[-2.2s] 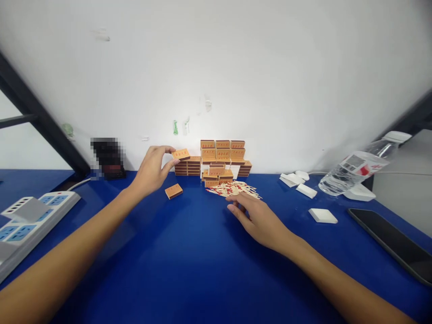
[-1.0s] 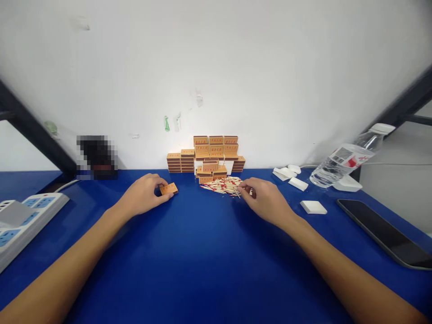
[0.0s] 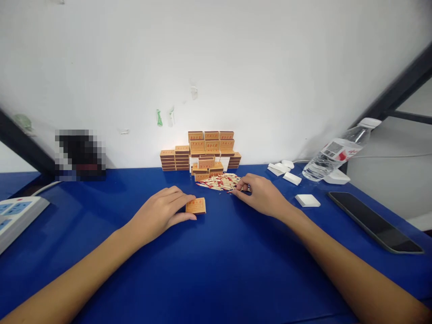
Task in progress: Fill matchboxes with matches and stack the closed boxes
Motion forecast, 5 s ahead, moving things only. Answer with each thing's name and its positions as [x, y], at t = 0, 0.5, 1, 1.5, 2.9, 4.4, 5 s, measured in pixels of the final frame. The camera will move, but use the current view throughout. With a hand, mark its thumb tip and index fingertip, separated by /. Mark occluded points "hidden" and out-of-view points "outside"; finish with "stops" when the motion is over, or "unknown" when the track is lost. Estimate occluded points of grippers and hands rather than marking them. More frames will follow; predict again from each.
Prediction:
orange matchbox sleeve: [196, 206] [195, 207] [194, 204] [186, 198] [177, 194] stops
white matchbox tray: [307, 201] [307, 201] [307, 201] [305, 200] [213, 218] [211, 220] [210, 221]
left hand: [196, 218]/[196, 200] [196, 217]/[197, 201] [194, 215]/[194, 199] [187, 205]/[186, 194] [206, 226]/[206, 216] [206, 226]/[206, 218] [205, 228]/[204, 219]
right hand: [236, 191]/[240, 193] [278, 171]/[280, 174] [278, 176]/[284, 180] [307, 199]/[307, 187] [244, 189]/[247, 192] [221, 220]/[221, 225] [221, 219]/[218, 225]

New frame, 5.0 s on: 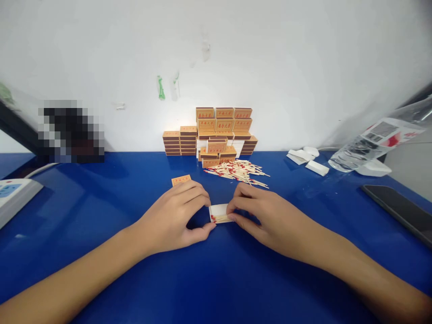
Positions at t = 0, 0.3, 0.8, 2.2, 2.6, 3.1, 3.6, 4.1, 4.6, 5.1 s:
bunch of red-tipped matches: hidden hidden hidden [245, 194] [222, 218] [223, 216] [221, 217] hidden hidden hidden
left hand: [214, 221]/[213, 211] [214, 221]/[214, 212] [214, 225]/[214, 215] [213, 226]/[212, 216] [215, 227]/[214, 217] [216, 229]/[220, 206] [215, 226]/[217, 214] [215, 226]/[217, 215] [214, 227]/[217, 214] [213, 224]/[214, 212]
right hand: [234, 211]/[229, 217] [233, 215]/[229, 223] [229, 221]/[228, 229] [248, 192]/[252, 198] [231, 214]/[230, 220] [235, 215]/[235, 221] [229, 213]/[227, 220] [224, 218]/[220, 226] [246, 181]/[253, 182] [246, 184]/[254, 191]

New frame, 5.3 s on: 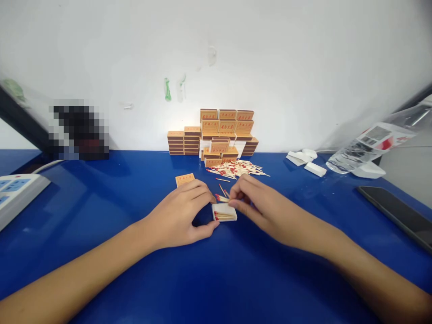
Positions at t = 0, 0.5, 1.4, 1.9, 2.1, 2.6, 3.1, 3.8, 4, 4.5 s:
bunch of red-tipped matches: [224, 199] [223, 210] [222, 213] [223, 213] hidden hidden hidden hidden hidden hidden
single match: [223, 190] [223, 190] [223, 190] [223, 190] [222, 189] [222, 210] hidden hidden hidden hidden
single match: [223, 180] [223, 180] [223, 180] [223, 180] [223, 180] [223, 180] [223, 181] [220, 208] hidden hidden
right hand: [232, 199]/[236, 204] [231, 210]/[232, 215] [228, 212]/[229, 217] [229, 208]/[228, 211] [224, 193]/[231, 195] [228, 209]/[232, 213] [228, 181]/[230, 186] [228, 207]/[229, 214] [230, 192]/[231, 198] [228, 179]/[234, 182]

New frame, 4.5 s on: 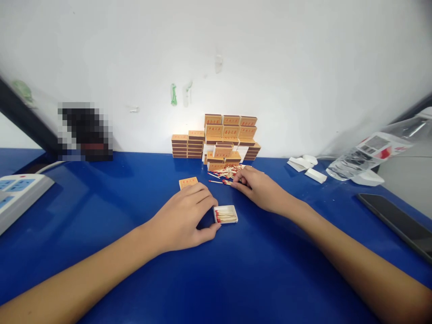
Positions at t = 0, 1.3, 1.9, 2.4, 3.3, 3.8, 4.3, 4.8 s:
bunch of red-tipped matches: hidden [237, 195] [238, 197] [226, 212] [226, 212] hidden hidden hidden
right hand: [232, 183]/[237, 186] [237, 194]/[244, 199] [244, 194]/[250, 201] [240, 206]/[236, 213] [235, 206]/[237, 210] [237, 197]/[243, 197] [241, 196]/[244, 202] [233, 206]/[231, 210]

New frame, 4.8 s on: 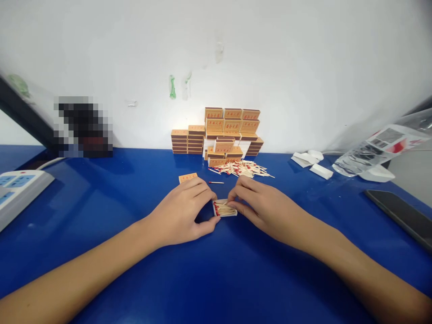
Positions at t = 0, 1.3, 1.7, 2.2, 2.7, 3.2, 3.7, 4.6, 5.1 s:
single match: [216, 183] [216, 183] [215, 183] [221, 203] hidden hidden hidden hidden hidden
right hand: [233, 202]/[231, 206] [234, 202]/[235, 207] [218, 182]/[221, 184] [228, 201]/[228, 204] [224, 179]/[225, 182] [215, 173]/[217, 176] [223, 193]/[228, 198] [255, 171]/[257, 172] [257, 172]/[262, 173]

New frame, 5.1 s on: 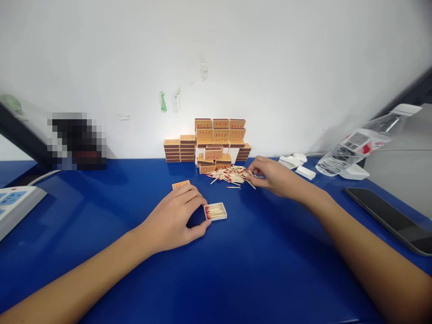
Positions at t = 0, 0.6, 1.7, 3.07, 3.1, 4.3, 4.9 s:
bunch of red-tipped matches: [249, 177] [217, 209] [216, 211] [218, 211] [218, 211] [217, 212] hidden
right hand: [247, 178]/[252, 178] [218, 212]/[220, 212] [230, 210]/[232, 214] [225, 206]/[227, 210] [225, 207]/[227, 210] [227, 207]/[229, 211] [220, 192]/[228, 198]

